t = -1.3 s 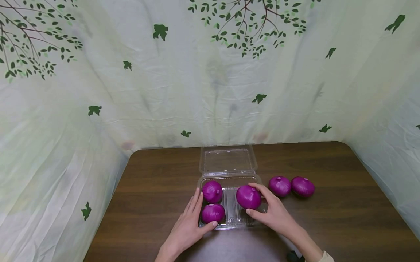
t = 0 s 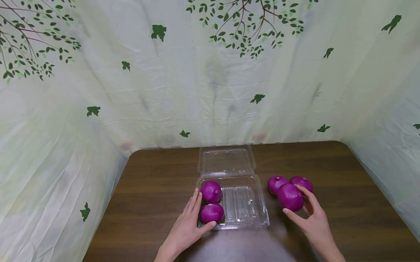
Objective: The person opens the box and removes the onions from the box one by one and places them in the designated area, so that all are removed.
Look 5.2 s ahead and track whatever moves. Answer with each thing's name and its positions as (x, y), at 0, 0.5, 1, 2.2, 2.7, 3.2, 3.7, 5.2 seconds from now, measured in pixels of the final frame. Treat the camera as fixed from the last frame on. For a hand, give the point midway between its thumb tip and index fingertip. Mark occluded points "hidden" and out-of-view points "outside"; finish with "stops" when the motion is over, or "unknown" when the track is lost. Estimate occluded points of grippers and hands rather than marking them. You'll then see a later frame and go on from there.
purple onion: (290, 197) (307, 196) (318, 195) (327, 192) (325, 190) stops
right hand: (283, 196) (301, 194) (312, 192) (321, 190) (319, 187) (321, 187) (306, 187) (233, 212)

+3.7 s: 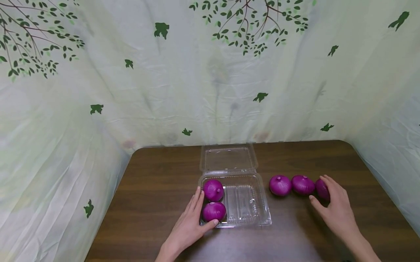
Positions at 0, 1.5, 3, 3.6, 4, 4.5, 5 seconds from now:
purple onion: (214, 212) (214, 212) (214, 213) (215, 212) (217, 208) (227, 203) (238, 201)
right hand: (308, 186) (236, 210) (207, 210) (208, 210) (210, 206) (222, 204) (233, 202)

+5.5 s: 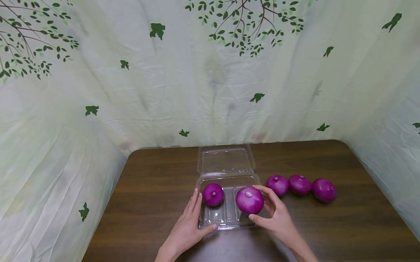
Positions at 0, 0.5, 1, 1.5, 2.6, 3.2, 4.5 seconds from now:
purple onion: (249, 201) (262, 201) (279, 201) (282, 203) (284, 207) (280, 207) (285, 207)
right hand: (245, 201) (257, 200) (271, 199) (275, 200) (275, 205) (274, 206) (275, 201)

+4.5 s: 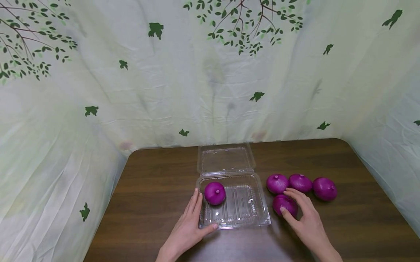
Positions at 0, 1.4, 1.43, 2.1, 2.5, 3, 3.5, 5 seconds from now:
purple onion: (215, 194) (215, 194) (215, 194) (215, 194) (215, 194) (214, 195) (213, 196) (232, 200)
right hand: (275, 201) (234, 199) (233, 199) (218, 195) (213, 194) (208, 194) (206, 195) (225, 200)

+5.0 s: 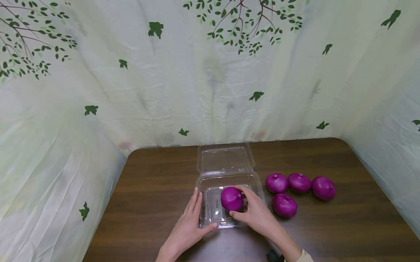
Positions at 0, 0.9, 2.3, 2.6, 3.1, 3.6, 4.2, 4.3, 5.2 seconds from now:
purple onion: (232, 199) (252, 200) (300, 206) (307, 209) (313, 208) (310, 206) stops
right hand: (225, 200) (245, 201) (294, 206) (301, 208) (305, 207) (304, 205) (303, 205) (304, 205) (304, 201)

